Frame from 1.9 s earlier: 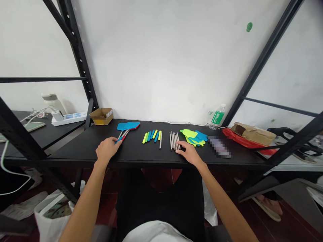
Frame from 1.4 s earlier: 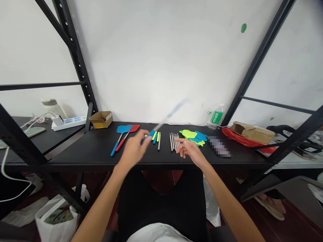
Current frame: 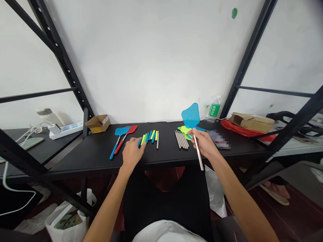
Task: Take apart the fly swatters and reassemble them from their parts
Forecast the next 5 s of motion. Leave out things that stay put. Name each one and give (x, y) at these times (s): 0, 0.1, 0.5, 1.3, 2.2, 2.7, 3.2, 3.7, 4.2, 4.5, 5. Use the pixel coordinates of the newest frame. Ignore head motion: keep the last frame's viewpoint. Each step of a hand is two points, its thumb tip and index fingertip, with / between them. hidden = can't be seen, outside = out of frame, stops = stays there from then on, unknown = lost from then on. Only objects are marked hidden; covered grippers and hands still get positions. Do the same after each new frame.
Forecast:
blue swatter head: (191, 116) (190, 117) (170, 127) (178, 134) (221, 123) (210, 129) (201, 131) stops
metal swatter rod: (198, 153) (188, 155) (172, 169) hidden (171, 144) hidden hidden hidden hidden hidden hidden
red swatter head: (133, 129) (133, 129) (133, 129) (133, 129) (133, 129) (133, 129) (133, 129) (131, 126) (193, 116) (220, 135) (227, 130)
metal swatter rod: (125, 137) (125, 137) (125, 137) (125, 137) (125, 137) (125, 137) (125, 136) (125, 136) (174, 127) (191, 141) (195, 141)
red handle grip: (119, 147) (119, 147) (119, 147) (119, 147) (119, 147) (119, 147) (119, 147) (121, 142) (157, 136) (172, 145) (176, 147)
left hand: (146, 142)/(143, 139) (156, 142)/(155, 139) (173, 148)/(173, 147) (168, 146)/(168, 153) (174, 135)/(172, 129) (133, 135)/(133, 130) (120, 149)/(117, 146) (122, 143)/(120, 148) (155, 141)/(155, 139) (167, 149)/(164, 149) (166, 147)/(157, 159)
right hand: (193, 128)/(189, 134) (187, 131)/(183, 136) (173, 143)/(172, 144) (178, 140)/(178, 141) (208, 127)/(213, 128) (206, 131)/(207, 127) (204, 130)/(203, 129) (201, 131)/(199, 129) (185, 137)/(175, 141) (187, 131)/(182, 141) (188, 137)/(179, 128)

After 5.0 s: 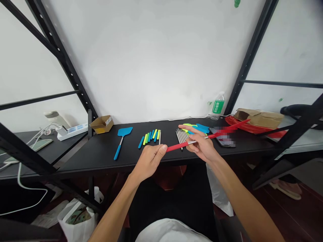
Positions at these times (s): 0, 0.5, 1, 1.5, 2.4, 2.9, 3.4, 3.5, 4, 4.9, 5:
red swatter head: (230, 128) (272, 133) (209, 115) (182, 129) (208, 127) (206, 130) (203, 130) stops
metal swatter rod: (196, 141) (210, 128) (196, 150) (182, 155) (159, 162) (172, 147) hidden hidden hidden hidden hidden
red handle grip: (176, 147) (131, 133) (139, 142) stops
blue swatter head: (125, 131) (125, 131) (125, 131) (125, 131) (125, 131) (125, 131) (125, 131) (125, 131) (157, 103) (235, 122) (236, 120)
metal swatter rod: (121, 141) (121, 141) (121, 141) (121, 141) (121, 141) (121, 141) (121, 141) (121, 141) (146, 121) (205, 135) (205, 136)
blue handle grip: (117, 153) (117, 153) (117, 153) (117, 153) (117, 153) (117, 153) (117, 153) (121, 149) (139, 134) (180, 149) (180, 149)
left hand: (166, 146)/(157, 159) (126, 136)/(127, 143) (139, 142)/(138, 144) (172, 147)/(174, 149) (166, 145)/(167, 143) (177, 135)/(173, 132) (146, 133)/(146, 128) (128, 138)/(124, 133) (140, 135)/(139, 134) (173, 156)/(169, 157) (174, 158)/(167, 165)
right hand: (189, 136)/(179, 127) (217, 124)/(212, 122) (199, 122)/(192, 131) (178, 139)/(175, 142) (210, 124)/(213, 123) (209, 132)/(210, 130) (206, 135)/(206, 134) (205, 135)/(205, 134) (200, 131)/(196, 132) (190, 132)/(201, 149) (190, 132)/(201, 151)

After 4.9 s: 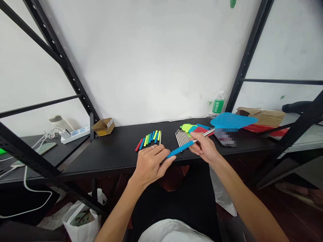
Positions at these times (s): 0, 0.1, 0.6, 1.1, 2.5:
blue swatter head: (232, 122) (233, 120) (278, 107) (198, 105) (173, 104)
metal swatter rod: (203, 136) (204, 136) (225, 130) (208, 144) (188, 127)
blue handle grip: (179, 149) (179, 150) (123, 137) (137, 144) (137, 146)
left hand: (173, 157)/(169, 158) (174, 159)/(167, 165) (121, 139)/(120, 141) (136, 145)/(135, 147) (181, 111)/(181, 115)
right hand: (189, 132)/(200, 149) (189, 132)/(200, 151) (217, 121)/(212, 123) (201, 123)/(196, 129) (192, 127)/(190, 133)

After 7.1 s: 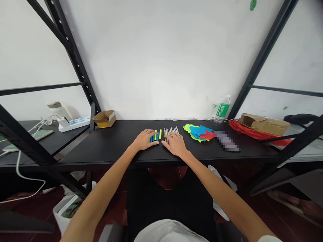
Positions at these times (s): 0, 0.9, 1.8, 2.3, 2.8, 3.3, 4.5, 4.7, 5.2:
left hand: (159, 143)/(158, 133) (162, 142)/(163, 135) (162, 141)/(160, 137) (162, 142)/(162, 137) (163, 142)/(164, 137) (163, 143)/(163, 138) (163, 143)/(163, 137) (163, 142)/(162, 137) (165, 146)/(165, 137)
right hand: (163, 141)/(164, 136) (162, 142)/(164, 135) (162, 142)/(164, 135) (162, 142)/(163, 136) (162, 141)/(163, 135) (165, 137)/(165, 133) (173, 139)/(171, 135) (172, 141)/(170, 138) (172, 141)/(170, 138)

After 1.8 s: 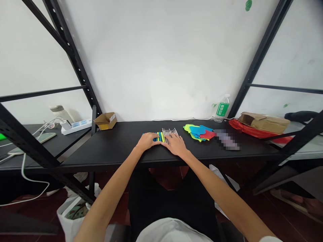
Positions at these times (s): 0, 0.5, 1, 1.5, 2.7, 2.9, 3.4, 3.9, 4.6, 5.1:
left hand: (162, 142)/(160, 137) (162, 143)/(162, 137) (163, 143)/(164, 137) (163, 143)/(163, 138) (163, 143)/(163, 137) (163, 142)/(163, 137) (165, 146)/(165, 138) (173, 144)/(173, 140) (177, 145)/(175, 142) (176, 145)/(175, 141)
right hand: (162, 142)/(164, 135) (162, 143)/(163, 137) (162, 142)/(163, 136) (165, 137)/(165, 133) (173, 139)/(171, 135) (172, 141)/(170, 139) (172, 141)/(170, 139) (173, 141)/(170, 139) (175, 138)/(172, 136) (176, 137)/(174, 135)

